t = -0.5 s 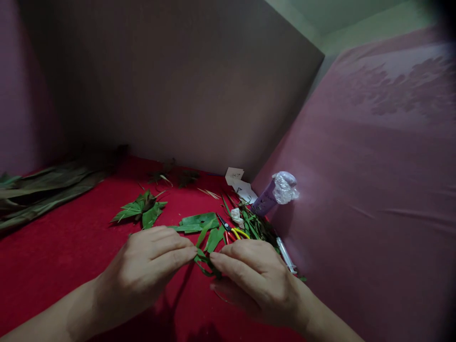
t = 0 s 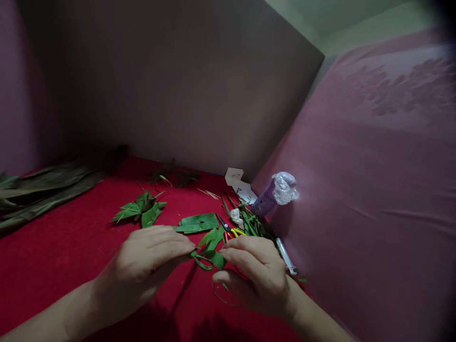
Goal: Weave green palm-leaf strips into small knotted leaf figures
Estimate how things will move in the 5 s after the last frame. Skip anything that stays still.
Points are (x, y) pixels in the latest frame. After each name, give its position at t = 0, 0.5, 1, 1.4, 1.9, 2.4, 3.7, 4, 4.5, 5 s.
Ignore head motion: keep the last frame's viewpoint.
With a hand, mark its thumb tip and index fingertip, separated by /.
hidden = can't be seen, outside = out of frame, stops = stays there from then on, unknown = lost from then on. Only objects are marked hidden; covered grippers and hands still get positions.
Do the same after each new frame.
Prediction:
partly woven green palm-leaf figure: (204, 257) (202, 256) (201, 253) (202, 250) (201, 254) (201, 258) (201, 248) (199, 244) (196, 242) (193, 239)
left hand: (188, 256)/(199, 255) (187, 254)/(197, 249) (184, 252)/(196, 250) (185, 253)/(195, 247) (183, 253)/(194, 250) (184, 261)/(193, 253) (175, 256)/(193, 249) (172, 260)/(195, 248) (167, 268)/(191, 252) (171, 264)/(190, 246)
right hand: (217, 278)/(220, 261) (211, 272)/(211, 269) (231, 263)/(230, 255) (243, 250)/(225, 242) (223, 268)/(213, 271) (212, 282)/(203, 288) (221, 257)/(214, 251) (221, 258)/(216, 250) (221, 254)/(219, 249) (211, 259)/(210, 251)

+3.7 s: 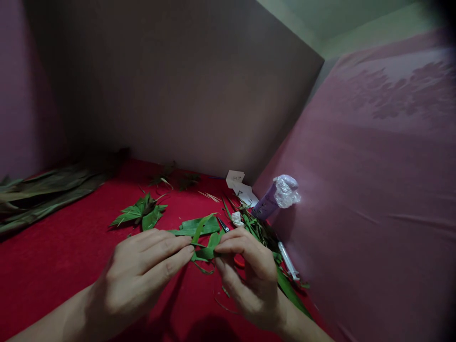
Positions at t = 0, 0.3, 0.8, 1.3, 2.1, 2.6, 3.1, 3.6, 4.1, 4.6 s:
partly woven green palm-leaf figure: (202, 253) (200, 249) (197, 246) (194, 243) (193, 246) (190, 243) (180, 230) (183, 230) (196, 254) (201, 264)
left hand: (175, 261)/(194, 254) (173, 266)/(196, 253) (167, 273)/(192, 256) (171, 269)/(190, 250) (171, 262)/(198, 251) (176, 251)/(185, 236) (182, 231)/(180, 219) (183, 231)/(181, 221) (176, 258)/(190, 253) (172, 275)/(190, 273)
right hand: (222, 262)/(215, 256) (222, 263)/(218, 255) (222, 259)/(220, 254) (212, 264)/(211, 256) (213, 284)/(207, 286) (193, 253)/(189, 255) (196, 259)/(194, 267) (207, 246)/(205, 238) (214, 250)/(208, 250) (227, 253)/(214, 252)

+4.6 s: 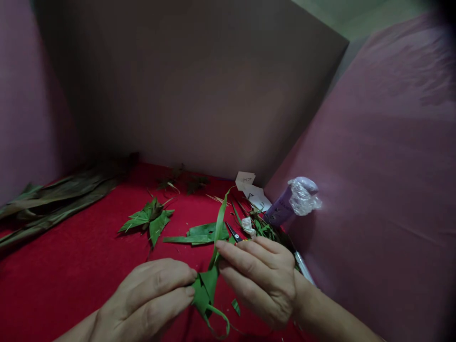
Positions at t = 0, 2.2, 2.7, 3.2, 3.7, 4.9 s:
partly woven green palm-leaf figure: (205, 287) (206, 308) (206, 289) (196, 273) (195, 273) (204, 275)
right hand: (234, 278)/(220, 273) (229, 290)/(215, 287) (219, 282)/(208, 281) (209, 269)/(214, 279) (207, 270)/(213, 281) (214, 265)/(219, 275)

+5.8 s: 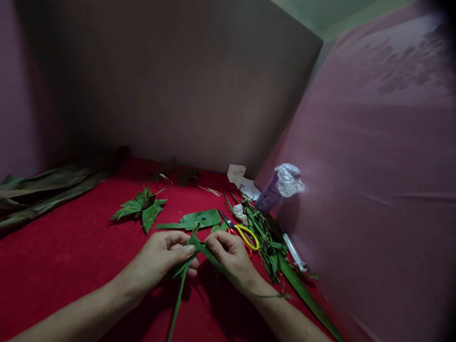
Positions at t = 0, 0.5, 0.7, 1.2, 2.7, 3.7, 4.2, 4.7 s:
partly woven green palm-leaf figure: (192, 250) (192, 252) (193, 252) (194, 253) (195, 263) (194, 261) (194, 260) (190, 269)
left hand: (200, 246)/(195, 249) (203, 250)/(197, 252) (204, 250)/(199, 253) (205, 250)/(200, 253) (204, 256)/(195, 263) (205, 253)/(195, 256) (206, 254)/(197, 259) (205, 249)/(200, 254)
right hand: (210, 238)/(209, 249) (205, 253)/(206, 259) (207, 251)/(206, 261) (207, 251)/(209, 262) (207, 254)/(211, 265) (208, 253)/(216, 264) (203, 255)/(205, 265) (202, 262)/(206, 272)

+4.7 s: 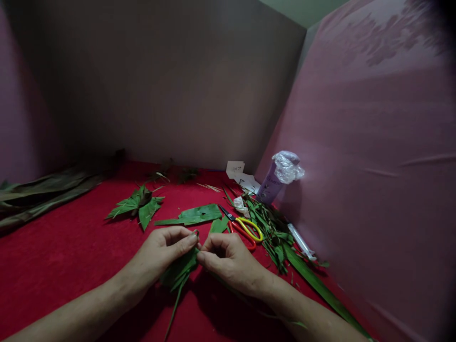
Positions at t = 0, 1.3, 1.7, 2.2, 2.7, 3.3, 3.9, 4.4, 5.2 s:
partly woven green palm-leaf figure: (187, 260) (187, 266) (187, 269) (186, 270) (196, 251) (196, 251) (195, 250) (192, 247) (187, 248)
left hand: (202, 238)/(198, 246) (202, 241)/(197, 254) (201, 240)/(193, 255) (199, 239)/(190, 254) (201, 236)/(200, 250) (206, 245)/(200, 254) (206, 243)/(198, 253) (203, 238)/(192, 249) (196, 236)/(191, 249)
right hand: (200, 254)/(205, 264) (200, 261)/(208, 270) (201, 263)/(211, 271) (200, 264)/(210, 272) (207, 245)/(216, 252) (206, 247)/(211, 256) (205, 244)/(210, 257) (208, 242)/(216, 255) (211, 251)/(198, 243)

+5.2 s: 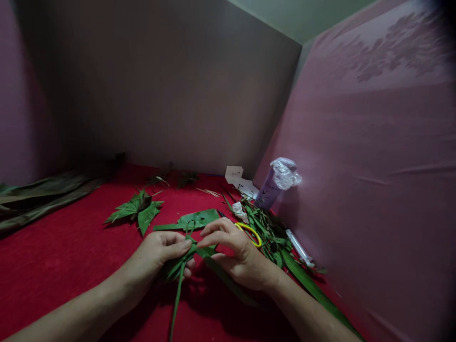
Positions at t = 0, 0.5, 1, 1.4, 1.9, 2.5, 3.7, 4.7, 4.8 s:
partly woven green palm-leaf figure: (187, 253) (194, 261) (196, 266) (194, 265) (196, 267) (196, 267) (193, 262) (193, 257) (193, 256)
left hand: (197, 241)/(191, 254) (207, 253)/(201, 266) (207, 259)/(201, 271) (208, 269)/(201, 271) (206, 256)/(203, 269) (208, 260)/(199, 271) (205, 258)/(201, 270) (202, 256)/(198, 267) (201, 255)/(196, 266)
right hand: (212, 256)/(198, 248) (205, 257)/(202, 259) (205, 254)/(203, 258) (204, 255)/(206, 258) (205, 251)/(209, 257) (204, 252)/(209, 258) (207, 253)/(209, 257) (207, 249)/(210, 249) (208, 248)/(211, 247)

